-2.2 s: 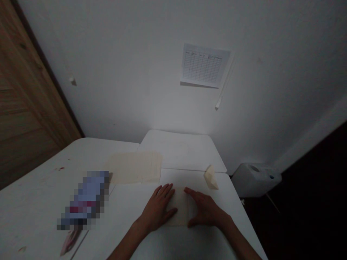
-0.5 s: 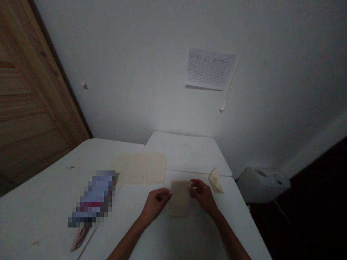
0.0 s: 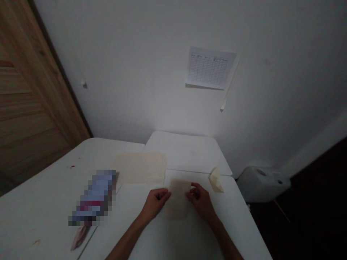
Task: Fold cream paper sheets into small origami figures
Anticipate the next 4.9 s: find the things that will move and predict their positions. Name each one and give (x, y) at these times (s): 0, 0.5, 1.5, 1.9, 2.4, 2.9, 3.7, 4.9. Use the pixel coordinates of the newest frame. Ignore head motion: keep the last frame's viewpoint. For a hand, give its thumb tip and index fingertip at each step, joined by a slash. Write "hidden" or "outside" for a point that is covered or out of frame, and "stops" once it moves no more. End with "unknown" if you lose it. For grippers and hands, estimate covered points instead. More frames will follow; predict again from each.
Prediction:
folded cream paper sheet: (178, 199) (178, 208) (185, 193) (184, 198) (183, 195) (184, 200) (180, 204) (178, 204)
left hand: (172, 193)/(171, 199) (174, 197)/(174, 203) (177, 196)/(183, 197) (180, 207)/(185, 207) (179, 210)/(183, 211) (165, 221)/(176, 216) (159, 224)/(175, 210) unknown
right hand: (187, 192)/(188, 186) (188, 194)/(188, 199) (194, 199)/(192, 201) (192, 201)/(190, 206) (189, 205)/(188, 208) (201, 205)/(206, 194) (189, 214)/(186, 210) (186, 222)/(182, 197)

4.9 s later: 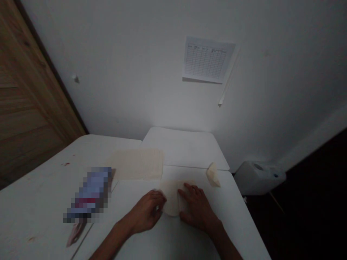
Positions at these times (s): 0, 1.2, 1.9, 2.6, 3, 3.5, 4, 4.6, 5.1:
right hand: (183, 216)/(180, 192) (181, 218)/(180, 192) (182, 217)/(181, 192) (183, 217)/(181, 193) (187, 215)/(183, 192) (184, 216)/(183, 192) (184, 217)/(183, 192) (183, 218)/(175, 215) (188, 229)/(177, 221)

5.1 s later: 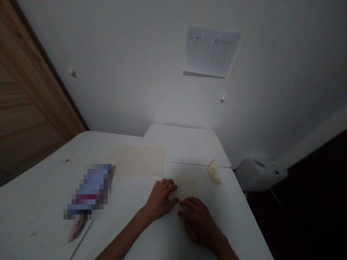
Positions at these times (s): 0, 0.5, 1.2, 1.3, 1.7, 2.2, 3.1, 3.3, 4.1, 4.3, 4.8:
left hand: (176, 200)/(179, 189) (173, 189)/(174, 189) (173, 189)/(174, 188) (173, 189)/(175, 188) (173, 189)/(175, 188) (173, 190)/(175, 189) (168, 217)/(180, 213) (169, 218)/(181, 212) (167, 218)/(179, 210) (166, 213)/(175, 206) (155, 195)/(161, 188)
right hand: (188, 225)/(178, 217) (183, 222)/(179, 219) (181, 217)/(179, 218) (181, 212)/(178, 215) (180, 209)/(177, 202) (181, 213)/(178, 191) (180, 214)/(178, 188) (178, 213)/(178, 188) (180, 214)/(178, 189) stops

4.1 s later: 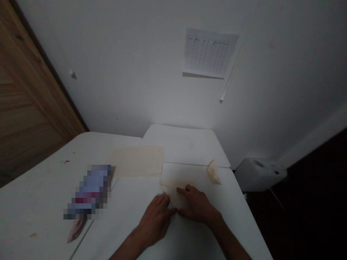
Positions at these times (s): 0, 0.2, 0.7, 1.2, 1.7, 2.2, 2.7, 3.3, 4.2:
folded cream paper sheet: (176, 195) (176, 195) (176, 195) (177, 194) (177, 194) (177, 194) (177, 195) (176, 195) (185, 195)
left hand: (167, 218)/(179, 211) (165, 213)/(175, 206) (154, 196)/(160, 189) (162, 214)/(176, 205) (171, 213)/(178, 211) (176, 209)/(175, 198) (173, 205)/(175, 199) (157, 185)/(155, 190) (177, 209)/(181, 194)
right hand: (179, 214)/(177, 189) (180, 215)/(177, 189) (180, 215)/(178, 189) (180, 215)/(178, 189) (185, 210)/(179, 190) (185, 209)/(178, 190) (181, 216)/(177, 189) (180, 216)/(178, 190) (197, 191)/(200, 180)

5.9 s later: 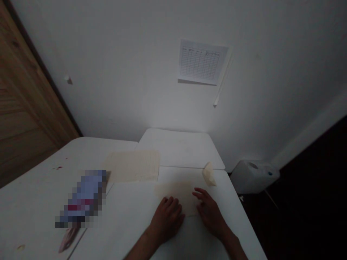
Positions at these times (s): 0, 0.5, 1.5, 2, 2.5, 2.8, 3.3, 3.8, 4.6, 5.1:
folded cream paper sheet: (183, 198) (182, 196) (177, 197) (175, 197) (175, 196) (175, 195) (174, 194) (174, 194) (177, 196) (177, 196)
left hand: (182, 214)/(181, 212) (186, 220)/(182, 210) (170, 215)/(175, 207) (172, 213)/(175, 211) (171, 216)/(176, 208) (171, 216)/(177, 209) (172, 216)/(177, 210) (172, 216)/(177, 208) (173, 216)/(175, 207) (175, 217)/(176, 207)
right hand: (200, 205)/(194, 193) (195, 206)/(197, 186) (187, 201)/(183, 195) (181, 195)/(178, 187) (180, 196)/(177, 187) (180, 194)/(178, 184) (180, 194)/(177, 183) (180, 195)/(177, 183) (185, 218)/(177, 214) (183, 223)/(173, 218)

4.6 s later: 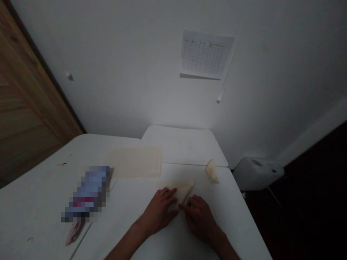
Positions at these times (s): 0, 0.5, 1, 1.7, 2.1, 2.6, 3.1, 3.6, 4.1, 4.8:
left hand: (176, 212)/(178, 204) (177, 213)/(179, 203) (174, 215)/(178, 204) (174, 211)/(179, 206) (174, 211)/(180, 203) (176, 205)/(177, 206) (176, 212)/(179, 204) (176, 212)/(178, 204) (174, 197)/(179, 200) (173, 194)/(176, 179)
right hand: (188, 214)/(180, 210) (186, 219)/(176, 213) (190, 211)/(183, 203) (196, 194)/(193, 190) (184, 211)/(177, 199) (189, 205)/(187, 192) (185, 197)/(180, 195) (194, 198)/(189, 190) (185, 190)/(182, 183) (181, 192)/(178, 177)

